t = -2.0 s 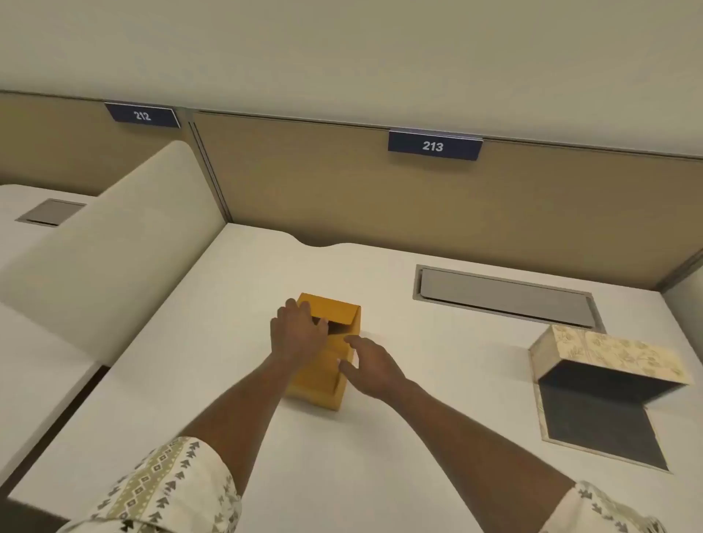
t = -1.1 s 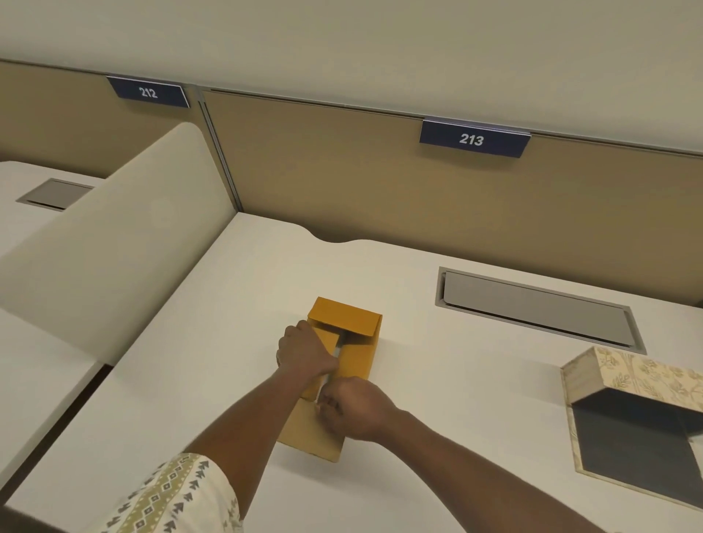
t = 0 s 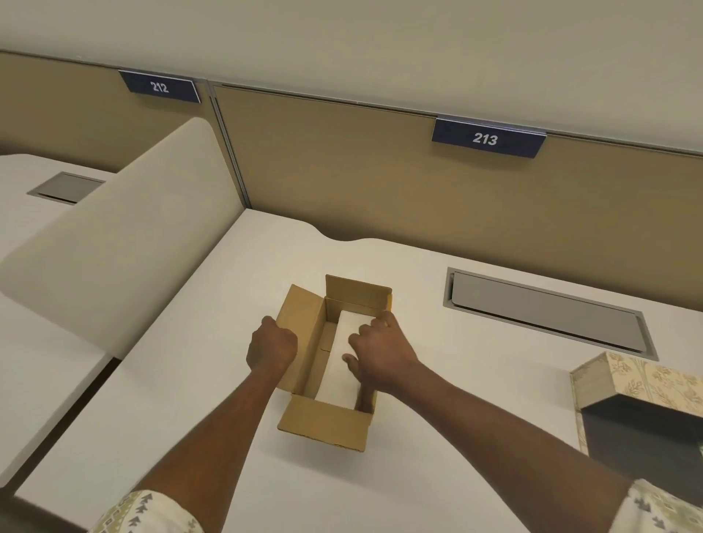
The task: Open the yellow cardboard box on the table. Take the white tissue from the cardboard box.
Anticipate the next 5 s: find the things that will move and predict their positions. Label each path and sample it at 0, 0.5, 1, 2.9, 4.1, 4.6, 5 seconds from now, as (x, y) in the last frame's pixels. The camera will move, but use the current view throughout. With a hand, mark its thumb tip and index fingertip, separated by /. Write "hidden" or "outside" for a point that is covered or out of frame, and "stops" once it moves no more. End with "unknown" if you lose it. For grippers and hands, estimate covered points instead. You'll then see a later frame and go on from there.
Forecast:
stack of white tissues: (343, 360) (343, 360) (350, 352) (350, 350) (359, 382) (366, 405) (362, 410)
left hand: (279, 334)/(276, 332) (276, 345)/(272, 342) (346, 343)/(335, 322) (350, 355)/(344, 368) (358, 358)/(353, 369) (363, 383)/(356, 392) (359, 385)/(340, 393)
right hand: (346, 353)/(361, 346) (370, 375)/(378, 348) (349, 347)/(369, 334) (349, 343)/(370, 352) (373, 339)/(364, 363) (371, 394)/(381, 407) (364, 400)/(380, 408)

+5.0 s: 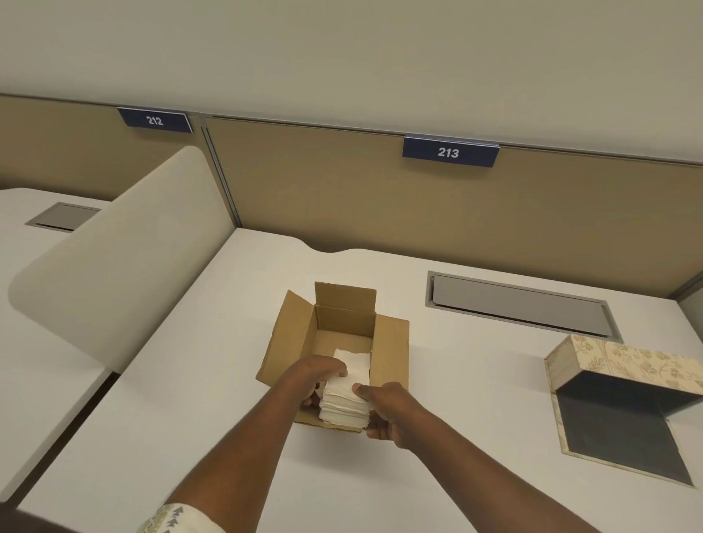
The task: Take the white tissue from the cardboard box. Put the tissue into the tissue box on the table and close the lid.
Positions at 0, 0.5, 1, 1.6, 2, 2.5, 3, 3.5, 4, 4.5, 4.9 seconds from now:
stack of white tissues: (347, 388) (347, 383) (354, 352) (475, 383) (565, 385) (615, 414) (629, 422) (628, 426) (640, 422) (627, 425) (632, 436)
left hand: (347, 376)/(331, 385) (354, 367)/(337, 376) (357, 332)/(348, 342) (486, 377)/(471, 382) (538, 361)/(518, 369) (568, 394)/(559, 391) (592, 401)/(571, 388) (592, 406)/(567, 393) (579, 373)/(546, 354) (615, 361)/(595, 326) (615, 379)/(609, 360)
right hand: (352, 387)/(367, 396) (355, 382)/(368, 395) (402, 316)/(391, 342) (519, 330)/(528, 334) (624, 374)/(618, 374) (676, 416)/(668, 405) (684, 429)/(682, 415) (680, 434)/(684, 421) (663, 438)/(679, 409) (593, 454)/(606, 415) (597, 458)/(606, 422)

